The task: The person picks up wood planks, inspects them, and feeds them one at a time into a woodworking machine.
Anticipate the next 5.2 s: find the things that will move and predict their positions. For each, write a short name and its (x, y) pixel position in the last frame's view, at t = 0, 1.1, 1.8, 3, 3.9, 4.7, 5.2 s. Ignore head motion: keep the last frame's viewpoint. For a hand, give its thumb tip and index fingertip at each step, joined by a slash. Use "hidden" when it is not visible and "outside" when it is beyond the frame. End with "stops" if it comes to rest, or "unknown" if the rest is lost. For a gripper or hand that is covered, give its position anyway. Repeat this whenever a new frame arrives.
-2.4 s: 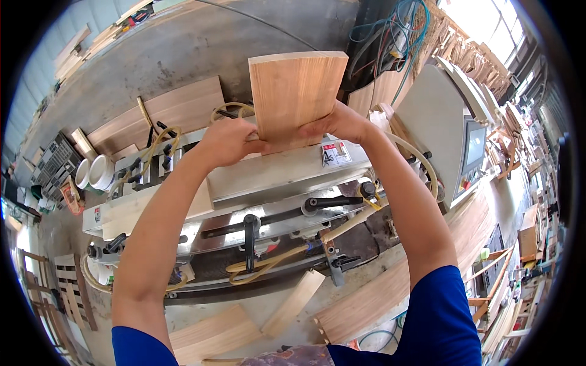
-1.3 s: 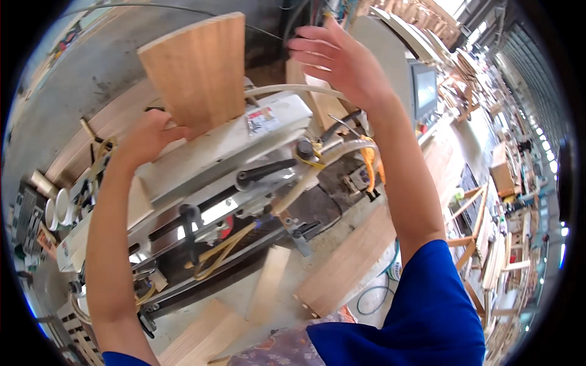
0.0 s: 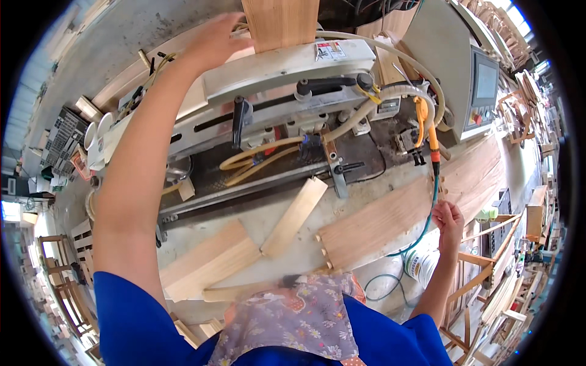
wide reddish wood plank: (282, 20) (279, 1) stops
wide pale striped wood plank: (209, 262) (207, 259) (177, 257) (21, 114) (117, 61) (121, 76) (123, 73)
narrow pale wood board: (190, 99) (190, 99) (190, 99) (190, 99) (190, 99) (190, 99) (181, 113)
left hand: (253, 46)/(244, 27) (221, 277)/(197, 241) (200, 305)/(173, 239) unknown
right hand: (447, 203)/(441, 201) (293, 252)/(290, 246) (183, 295)/(178, 245) unknown

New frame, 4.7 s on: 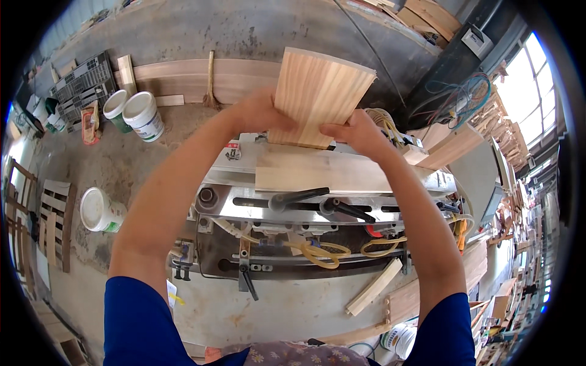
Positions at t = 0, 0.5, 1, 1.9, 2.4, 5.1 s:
wide pale striped wood plank: (316, 99) (316, 98) (315, 99) (310, 100) (313, 96) (332, 28)
narrow pale wood board: (322, 172) (324, 171) (436, 103) (348, 142) (348, 142) hidden
left hand: (292, 129)/(298, 105) (292, 126)/(298, 107) (291, 130)/(295, 104) (288, 128)/(294, 107) (304, 295)/(307, 280) unknown
right hand: (323, 132)/(329, 121) (387, 190)/(388, 164) (479, 82)/(475, 73) (337, 138)/(333, 112) (338, 135)/(326, 105) (352, 63)/(345, 45)

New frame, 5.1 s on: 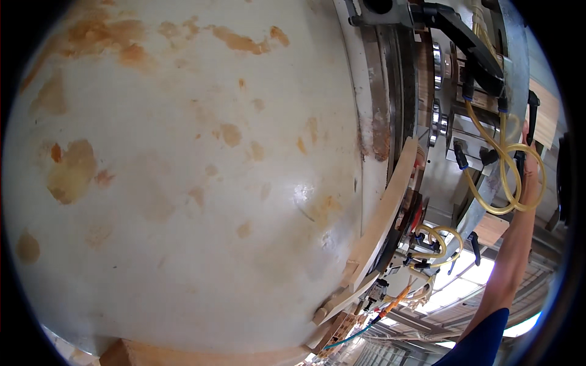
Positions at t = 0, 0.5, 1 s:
wide pale striped wood plank: (544, 114) (541, 115) (488, 128)
right hand: (530, 127)/(526, 118) (520, 126)/(517, 116) (509, 117)/(509, 113)

